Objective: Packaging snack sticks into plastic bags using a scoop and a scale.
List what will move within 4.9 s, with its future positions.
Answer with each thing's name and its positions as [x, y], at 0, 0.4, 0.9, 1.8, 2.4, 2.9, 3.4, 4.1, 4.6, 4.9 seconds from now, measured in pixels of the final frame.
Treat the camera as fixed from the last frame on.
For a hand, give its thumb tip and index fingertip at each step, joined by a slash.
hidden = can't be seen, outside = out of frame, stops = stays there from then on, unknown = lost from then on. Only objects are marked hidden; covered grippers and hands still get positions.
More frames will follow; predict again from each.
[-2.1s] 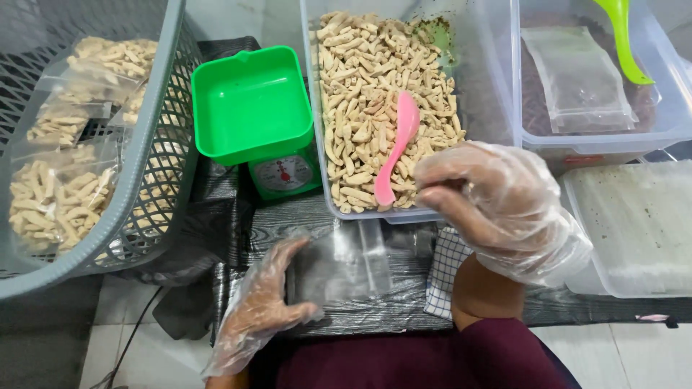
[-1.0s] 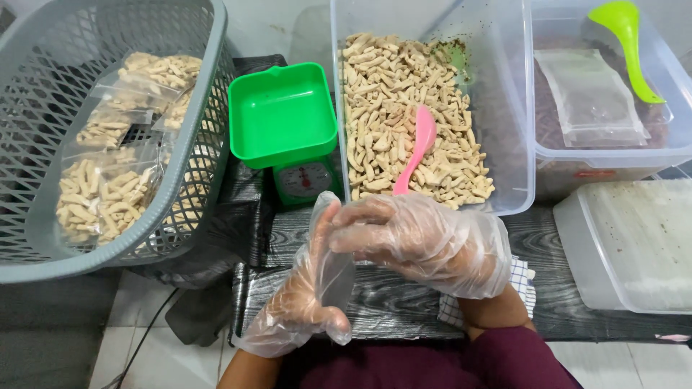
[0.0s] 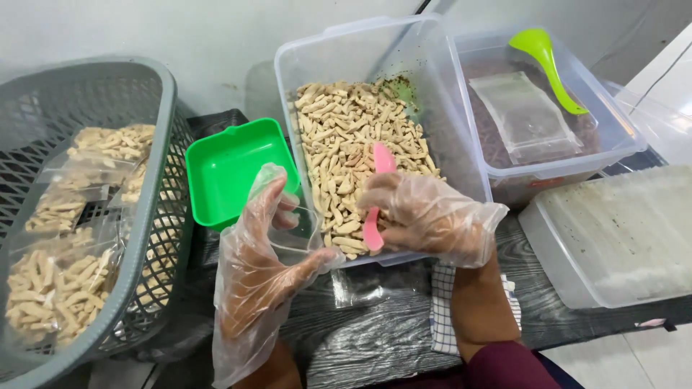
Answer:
pink plastic scoop: [381, 192] [402, 167] [408, 152] [394, 149] [397, 171] [392, 166] [403, 164] [390, 198] [383, 206] [382, 206]
clear plastic zip bag: [295, 232] [312, 230] [326, 221] [329, 221] [331, 220] [330, 220] [330, 216] [330, 219] stops
left hand: [333, 256]/[278, 176] [339, 257]/[300, 184] [350, 252]/[321, 180] [352, 249]/[323, 177] [354, 250]/[325, 180] [352, 251]/[321, 178] [351, 244]/[316, 171] [351, 241]/[316, 172] [356, 241]/[327, 175] [354, 244]/[327, 178]
right hand: [383, 230]/[363, 206] [394, 178]/[385, 175] [424, 137]/[422, 145] [439, 122]/[413, 138] [409, 171]/[410, 179] [419, 164]/[419, 174] [437, 167]/[442, 175] [428, 207]/[436, 206] [414, 218]/[420, 221] [440, 233]/[433, 221]

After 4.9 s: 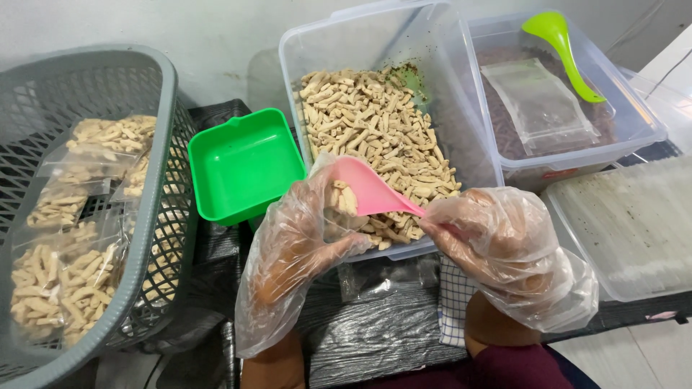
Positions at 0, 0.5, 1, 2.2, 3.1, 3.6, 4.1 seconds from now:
pink plastic scoop: [393, 200] [389, 203] [433, 154] [412, 157] [416, 185] [392, 201] [429, 176]
left hand: [367, 239]/[338, 171] [363, 236]/[328, 166] [360, 238]/[329, 164] [366, 242]/[331, 162] [365, 241]/[330, 161] [365, 238]/[330, 166] [364, 238]/[327, 160]
right hand: [452, 227]/[446, 215] [430, 218]/[434, 218] [442, 161]/[442, 166] [429, 153]/[430, 155] [460, 198]/[460, 191] [451, 223]/[456, 222] [467, 194]/[466, 186]

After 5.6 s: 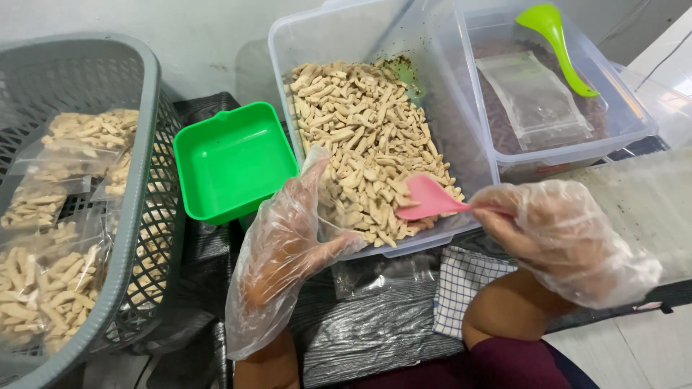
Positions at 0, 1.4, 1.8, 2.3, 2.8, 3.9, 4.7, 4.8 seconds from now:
pink plastic scoop: [446, 202] [411, 157] [411, 158] [398, 156] [410, 152] [429, 158] [414, 162] [408, 155]
left hand: [362, 239]/[325, 157] [360, 239]/[324, 159] [358, 239]/[325, 158] [359, 238]/[324, 159] [360, 238]/[321, 159] [359, 227]/[309, 149] stops
right hand: [478, 220]/[471, 212] [441, 176]/[430, 160] [433, 168]/[425, 153] [428, 167]/[418, 157] [445, 165]/[435, 156] [459, 171]/[462, 177] [435, 164]/[434, 171] [430, 157]/[427, 157]

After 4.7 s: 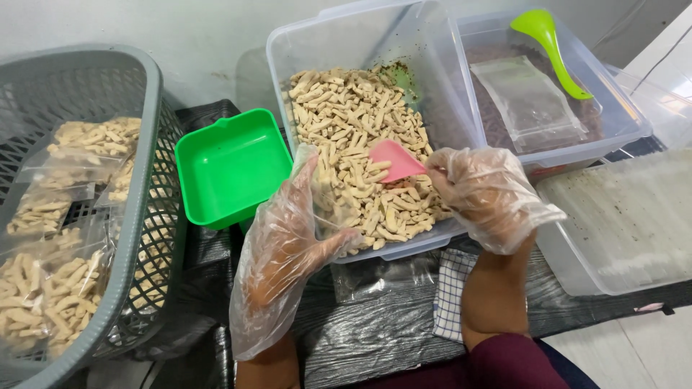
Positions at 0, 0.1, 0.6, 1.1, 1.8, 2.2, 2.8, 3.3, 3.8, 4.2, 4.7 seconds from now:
pink plastic scoop: [410, 165] [403, 159] [394, 153] [397, 153] [408, 154] [407, 168] [390, 184] [392, 181] [383, 184] stops
right hand: [431, 167]/[429, 173] [426, 160]/[423, 161] [413, 154]/[415, 158] [417, 151]/[417, 155] [444, 162]/[437, 167] [445, 175]/[442, 174] [431, 193]/[427, 189] [455, 198]/[444, 193] [425, 195]/[424, 195] [423, 195]/[427, 193] [425, 196]/[418, 193]

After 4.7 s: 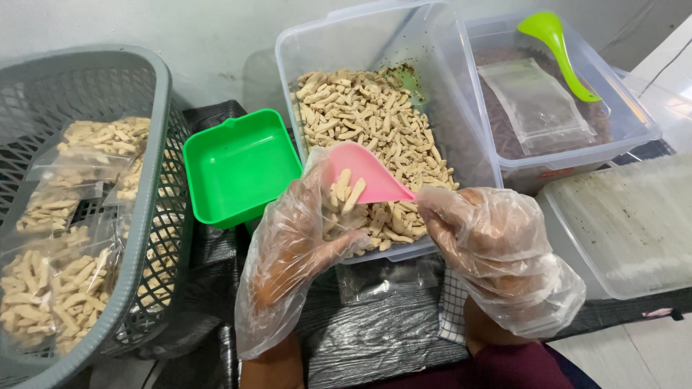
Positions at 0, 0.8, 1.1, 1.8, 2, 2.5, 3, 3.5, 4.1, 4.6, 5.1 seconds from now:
pink plastic scoop: [389, 184] [381, 184] [439, 156] [402, 148] [426, 135] [429, 149] [407, 156] [416, 147] [408, 179] [394, 181] [385, 184]
left hand: [362, 231]/[325, 164] [363, 229]/[321, 161] [358, 224]/[313, 153] stops
right hand: [432, 198]/[426, 194] [426, 208]/[419, 199] [469, 168]/[468, 172] [427, 145]/[432, 156] [434, 146]/[439, 157] [436, 148]/[440, 159] [423, 157]/[425, 159] [440, 154]/[440, 157] [449, 191]/[445, 183] [440, 199]/[439, 189] [427, 206]/[423, 197]

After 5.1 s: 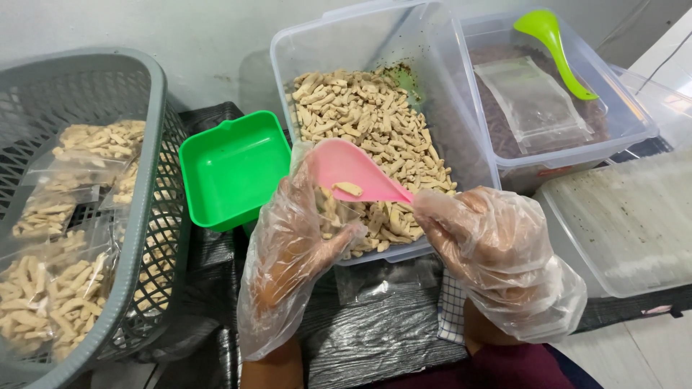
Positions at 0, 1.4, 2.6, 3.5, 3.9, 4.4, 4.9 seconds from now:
pink plastic scoop: [382, 185] [418, 158] [419, 167] [411, 155] [412, 151] [414, 150] [394, 178]
clear plastic zip bag: [334, 212] [296, 210] [303, 211] [308, 211] [311, 210] [315, 209] [325, 209]
left hand: [360, 221]/[307, 156] [345, 225]/[252, 155] [344, 221]/[268, 151] [338, 220]/[276, 152] [341, 220]/[281, 153] [341, 218]/[286, 149] [347, 218]/[294, 151]
right hand: [424, 207]/[420, 197] [443, 162]/[445, 171] [442, 168]/[440, 170] [436, 154]/[436, 160] [438, 153]/[437, 158] [444, 155]/[439, 159] [437, 193]/[434, 185]

